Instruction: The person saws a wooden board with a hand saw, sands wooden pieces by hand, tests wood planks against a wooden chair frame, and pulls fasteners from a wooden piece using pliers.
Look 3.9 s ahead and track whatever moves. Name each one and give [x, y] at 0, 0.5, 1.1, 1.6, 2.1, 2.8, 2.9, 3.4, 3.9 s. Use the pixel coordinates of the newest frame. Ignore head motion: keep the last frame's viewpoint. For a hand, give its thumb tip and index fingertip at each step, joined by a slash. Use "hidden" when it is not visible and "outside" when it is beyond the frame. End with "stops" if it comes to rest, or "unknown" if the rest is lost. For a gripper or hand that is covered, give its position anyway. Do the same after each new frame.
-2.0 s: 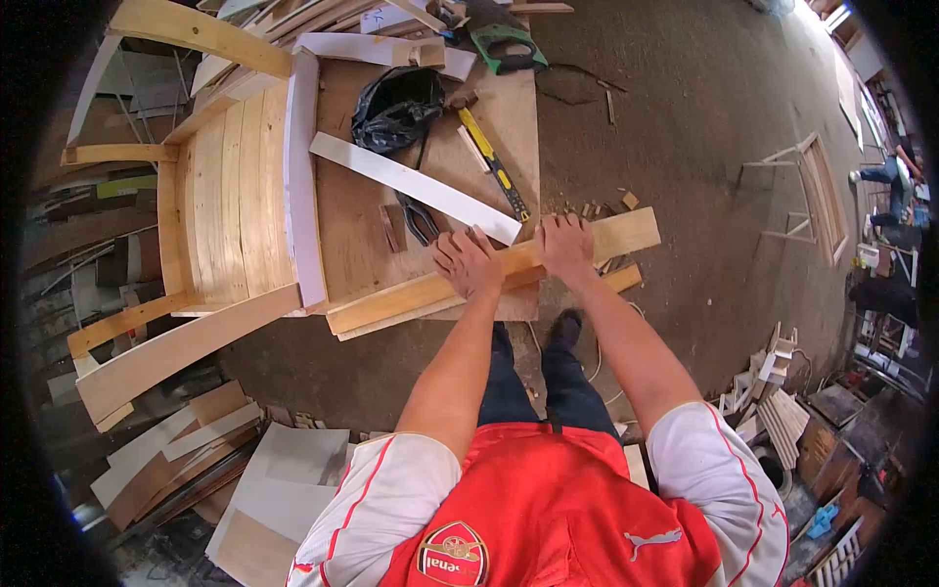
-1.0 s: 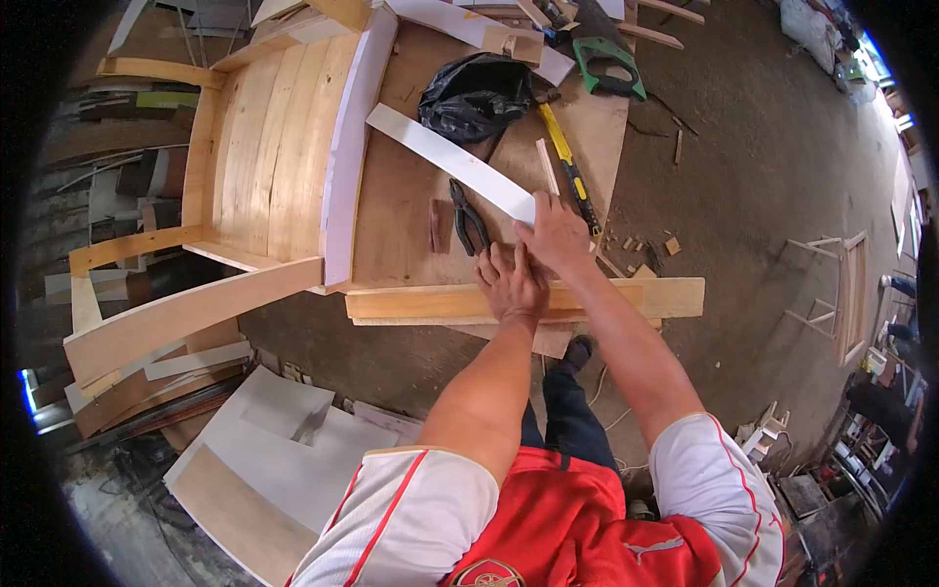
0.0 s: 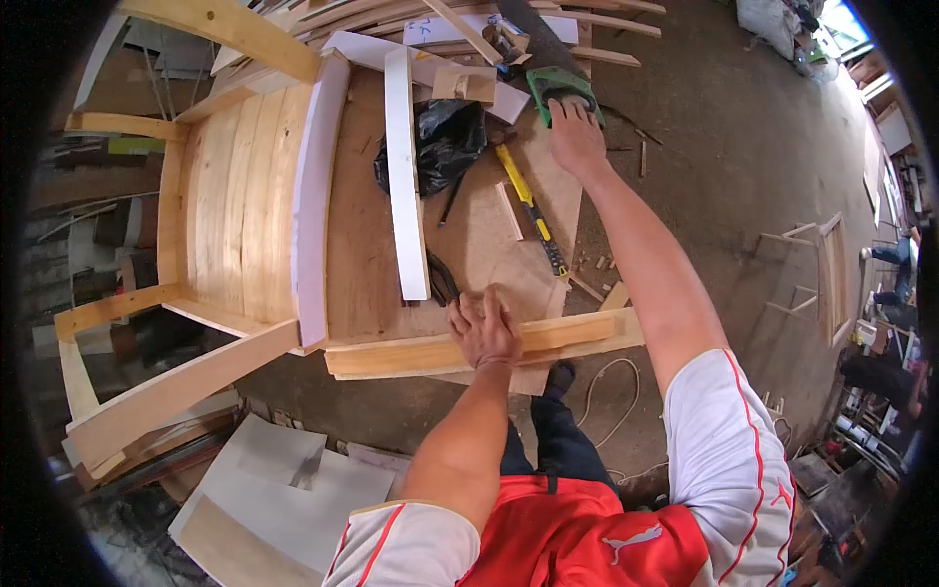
hand saw with green handle: [546, 62] [579, 123] [642, 260] [628, 273] [620, 274] [618, 276] [615, 276] [651, 360] [643, 380]
long stacked wooden boards: [506, 345] [514, 343] [538, 338] [535, 339] [527, 342] [534, 342] [535, 343] stops
left hand: [501, 308]/[489, 286] [501, 312]/[490, 286] [502, 308]/[493, 287] [503, 307]/[491, 286] [505, 306]/[491, 287] [558, 291]/[528, 272] stops
right hand: [555, 124]/[553, 101] [584, 157]/[598, 146] [634, 329]/[640, 319] [601, 335]/[620, 322] [586, 339]/[609, 323] [603, 326]/[610, 317] [609, 312]/[619, 303] [659, 404]/[669, 399] [647, 425]/[655, 423]

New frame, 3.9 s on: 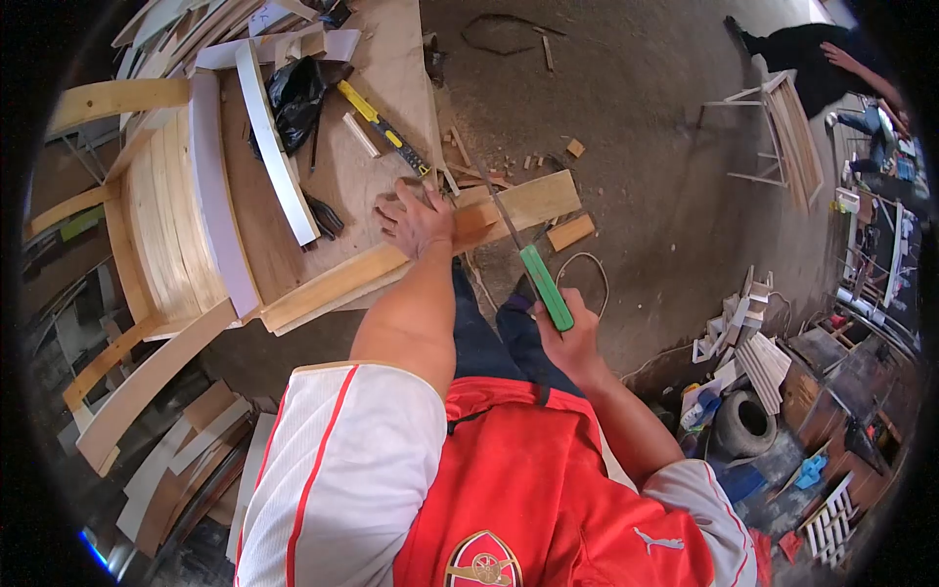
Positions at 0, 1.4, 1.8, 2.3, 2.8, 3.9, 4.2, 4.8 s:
hand saw with green handle: [528, 255] [540, 302] [541, 291] [528, 259] [518, 245] [512, 223] [527, 248] [525, 254]
right hand: [538, 304]/[549, 300] [547, 350]/[555, 346] [545, 335]/[559, 334] [537, 308]/[551, 312] [528, 291]/[542, 292] [525, 272]/[536, 271] [537, 293]/[548, 290] [538, 305]/[549, 301]

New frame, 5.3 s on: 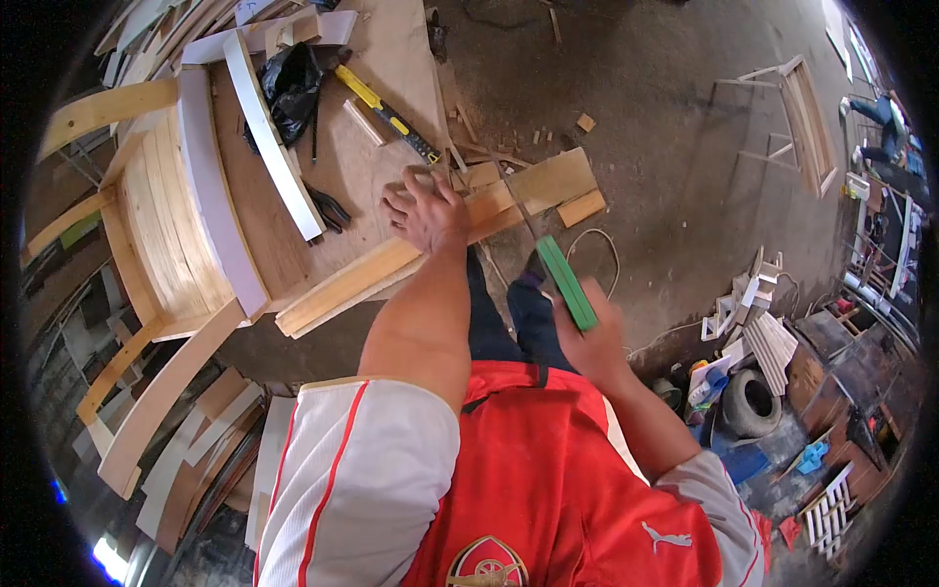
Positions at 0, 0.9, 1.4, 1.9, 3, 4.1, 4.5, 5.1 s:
hand saw with green handle: [546, 247] [530, 216] [549, 252] [540, 232] [541, 235] [540, 231] [538, 223] [553, 260]
right hand: [558, 301]/[567, 295] [541, 267]/[549, 259] [560, 305]/[574, 300] [551, 287]/[558, 277] [552, 288]/[562, 281] [552, 289]/[565, 284] [549, 276]/[559, 271] [562, 310]/[573, 304]

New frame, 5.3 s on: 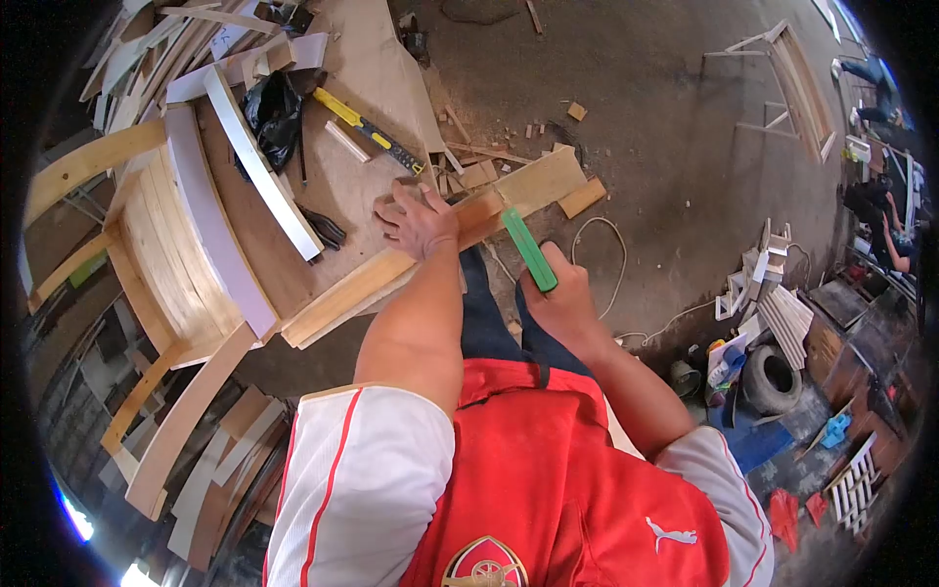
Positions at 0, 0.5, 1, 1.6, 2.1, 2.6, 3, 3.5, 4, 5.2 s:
hand saw with green handle: [514, 223] [538, 255] [527, 245] [543, 261] [527, 237] [519, 220] [520, 226] [542, 259] [518, 222] [532, 246]
right hand: [531, 275]/[538, 263] [552, 304]/[563, 298] [542, 301]/[551, 291] [558, 315]/[566, 307] [540, 291]/[551, 283] [532, 272]/[544, 266] [532, 277]/[543, 271] [556, 306]/[567, 300] [533, 275]/[544, 267] [546, 299]/[558, 291]

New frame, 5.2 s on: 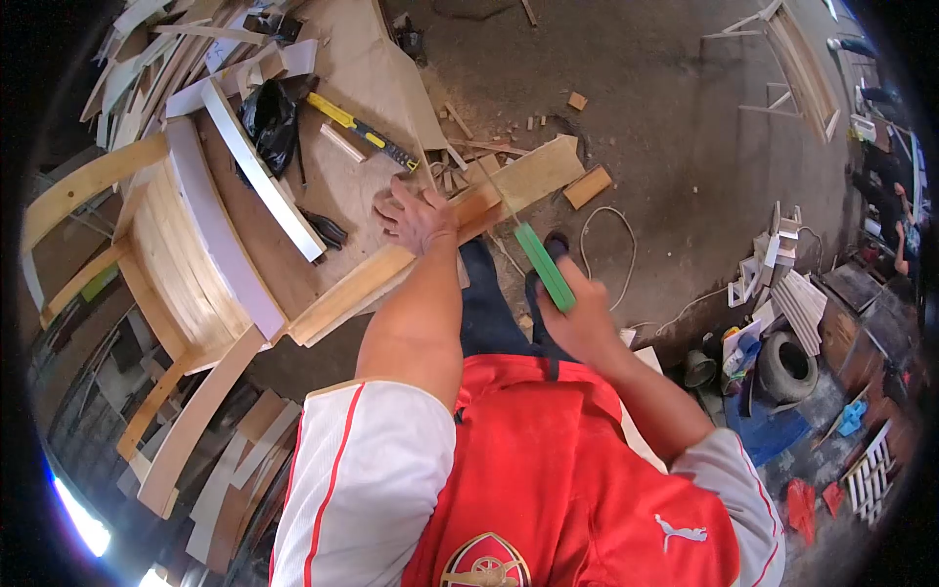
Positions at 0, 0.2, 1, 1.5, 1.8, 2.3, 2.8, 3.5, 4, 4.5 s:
hand saw with green handle: [525, 235] [515, 218] [515, 210] [544, 256] [520, 231] [538, 247] [508, 212] [518, 220] [527, 230] [539, 248]
right hand: [541, 288]/[553, 280] [531, 267]/[540, 256] [531, 255]/[542, 249] [558, 305]/[569, 298] [535, 280]/[544, 267] [555, 300]/[566, 292] [527, 265]/[537, 252] [537, 275]/[543, 265] [546, 280]/[551, 270] [557, 298]/[567, 292]

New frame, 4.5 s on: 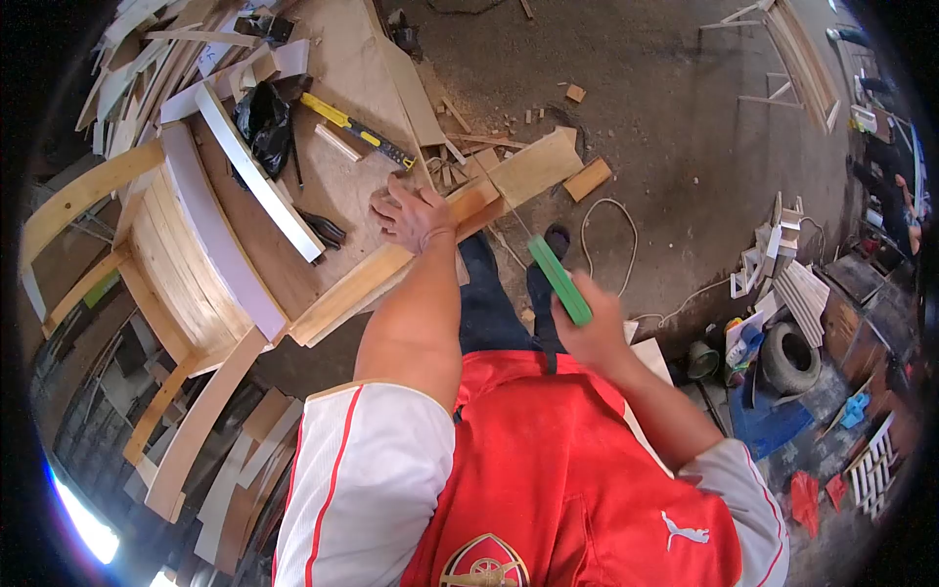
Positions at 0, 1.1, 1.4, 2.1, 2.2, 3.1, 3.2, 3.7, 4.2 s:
hand saw with green handle: [537, 245] [539, 254] [542, 253] [541, 254] [549, 259] [518, 214] [534, 241] [524, 223] [519, 220]
right hand: [556, 295]/[566, 289] [552, 303]/[564, 296] [556, 300]/[565, 290] [558, 306]/[567, 298] [564, 310]/[575, 303] [535, 260]/[544, 251] [550, 296]/[561, 289] [542, 274]/[548, 264] [535, 270]/[547, 261]

